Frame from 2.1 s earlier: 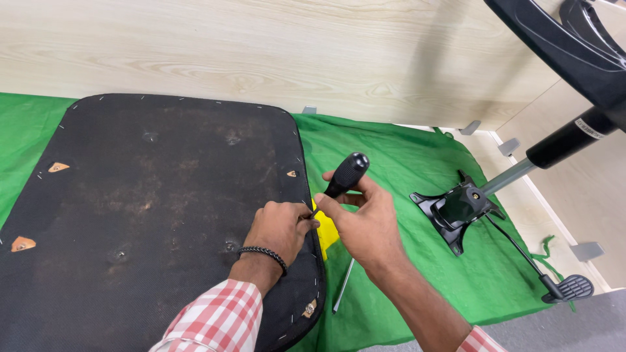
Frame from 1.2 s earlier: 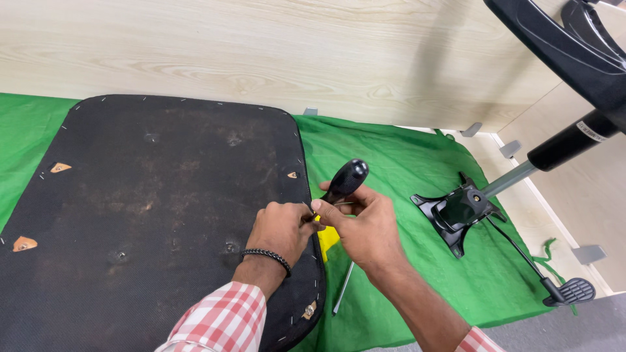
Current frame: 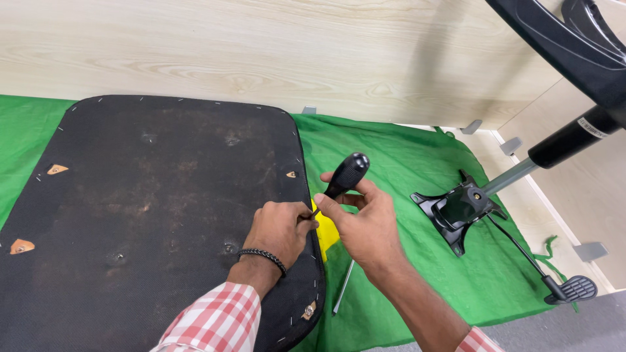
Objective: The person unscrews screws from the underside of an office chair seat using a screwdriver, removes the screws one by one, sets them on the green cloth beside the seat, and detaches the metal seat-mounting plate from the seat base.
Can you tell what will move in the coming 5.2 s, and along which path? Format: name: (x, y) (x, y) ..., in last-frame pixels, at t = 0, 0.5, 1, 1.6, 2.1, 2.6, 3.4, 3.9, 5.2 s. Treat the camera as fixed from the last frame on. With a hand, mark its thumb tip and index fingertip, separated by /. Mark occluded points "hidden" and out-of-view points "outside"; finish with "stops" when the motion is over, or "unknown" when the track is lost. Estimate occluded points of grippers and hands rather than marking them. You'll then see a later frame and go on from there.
black-handled screwdriver: (341, 181) (344, 183) (344, 188) (348, 182) (341, 176) (334, 171) (325, 174) (337, 173) (347, 188)

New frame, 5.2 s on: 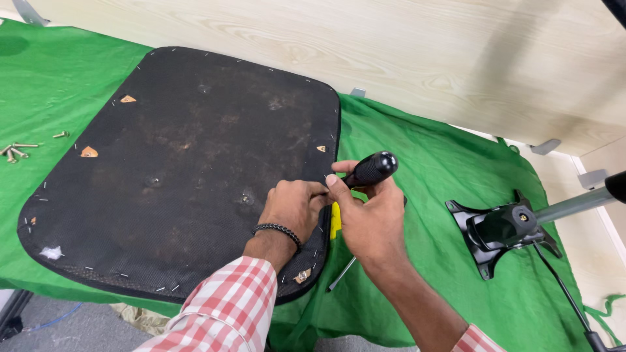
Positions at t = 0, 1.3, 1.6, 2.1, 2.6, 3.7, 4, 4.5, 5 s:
black-handled screwdriver: (363, 175) (351, 160) (351, 156) (337, 153) (347, 150) (347, 146) (349, 147) (354, 153) (355, 148)
left hand: (329, 197)/(328, 193) (315, 194)/(320, 192) (321, 200)/(317, 195) (324, 200)/(311, 201) (320, 197)/(321, 191) (328, 196)/(323, 192) (324, 196)/(324, 194) (329, 201)/(319, 201) (328, 196)/(324, 192)
right hand: (331, 181)/(338, 170) (325, 180)/(336, 162) (331, 176)/(337, 164) (322, 179)/(329, 163) (333, 178)/(332, 161) (331, 174)/(340, 155) (327, 174)/(338, 155) (333, 176)/(339, 158) (338, 171)/(341, 151)

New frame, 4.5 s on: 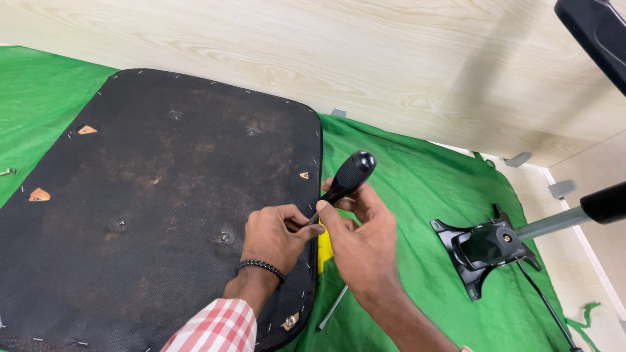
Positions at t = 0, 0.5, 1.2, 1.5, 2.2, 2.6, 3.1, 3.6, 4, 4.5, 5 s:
left hand: (320, 230)/(309, 230) (319, 225)/(314, 220) (322, 230)/(308, 229) (322, 230)/(307, 227) (322, 229)/(310, 226) (322, 227)/(313, 218) (319, 227)/(312, 222) (322, 230)/(308, 229) (314, 227)/(312, 219) (317, 231)/(308, 228) (315, 225)/(308, 217)
right hand: (323, 207)/(329, 186) (329, 201)/(331, 180) (330, 207)/(334, 188) (323, 206)/(333, 185) (324, 204)/(333, 185) (335, 208)/(339, 179) (329, 202)/(340, 184) (328, 203)/(334, 183) (336, 199)/(341, 174) (329, 203)/(329, 187) (329, 201)/(339, 184)

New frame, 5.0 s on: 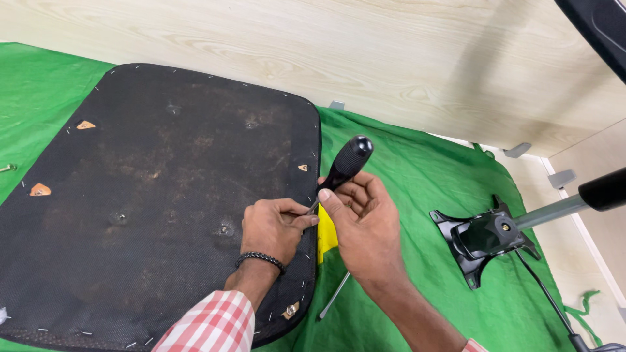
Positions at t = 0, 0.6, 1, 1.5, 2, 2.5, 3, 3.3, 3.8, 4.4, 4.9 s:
left hand: (314, 218)/(307, 211) (317, 219)/(314, 214) (314, 221)/(309, 212) (317, 225)/(305, 221) (307, 223)/(308, 215) (313, 223)/(305, 216) (310, 229)/(304, 218) (309, 227)/(304, 216) (306, 230)/(307, 218) (309, 232)/(306, 220) (313, 224)/(312, 216)
right hand: (326, 194)/(336, 176) (331, 191)/(332, 174) (320, 196)/(329, 182) (319, 196)/(327, 176) (319, 193)/(329, 172) (317, 197)/(323, 178) (329, 191)/(342, 168) (319, 195)/(332, 172) (327, 192)/(339, 167) stops

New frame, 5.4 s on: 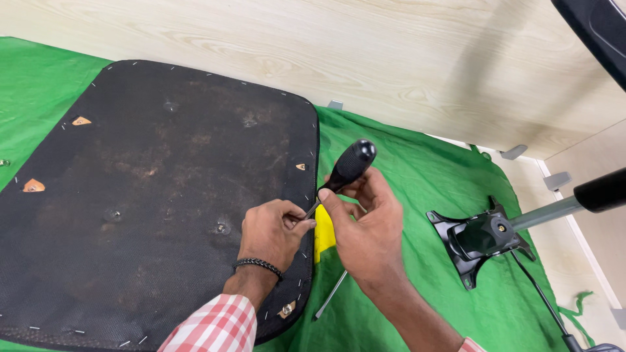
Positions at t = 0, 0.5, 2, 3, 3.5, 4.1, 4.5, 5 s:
black-handled screwdriver: (343, 172) (348, 174) (346, 169) (349, 174) (341, 175) (356, 182) (352, 177) (355, 184)
left hand: (311, 223)/(301, 217) (314, 227)/(302, 218) (311, 231)/(299, 222) (306, 232)/(301, 220) (310, 232)/(298, 222) (306, 235)/(295, 230) (303, 239)/(304, 222) (308, 233)/(298, 224)

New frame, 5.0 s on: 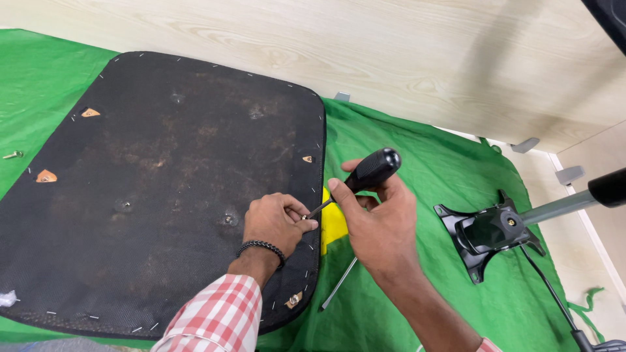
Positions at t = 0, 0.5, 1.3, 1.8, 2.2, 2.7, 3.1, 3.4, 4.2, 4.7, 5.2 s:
black-handled screwdriver: (362, 177) (355, 174) (356, 189) (361, 187) (359, 183) (357, 194) (359, 187) (344, 186) (261, 188) (306, 192) (296, 212)
left hand: (314, 227)/(304, 217) (311, 224)/(307, 215) (311, 224)/(304, 215) (311, 226)/(305, 214) (311, 227)/(304, 214) (310, 226)/(305, 216) (309, 227)/(305, 217) (310, 228)/(306, 215) (304, 219)/(300, 218) (299, 202)/(302, 205) (281, 218)/(280, 225)
right hand: (333, 184)/(344, 172) (333, 191)/(339, 166) (329, 203)/(334, 180) (334, 192)/(355, 216) (340, 200)/(340, 185) (335, 202)/(348, 196) (331, 185)/(349, 201) (345, 206)/(346, 189) (305, 204)/(306, 212) (334, 223)/(325, 238) (321, 249)/(308, 252)

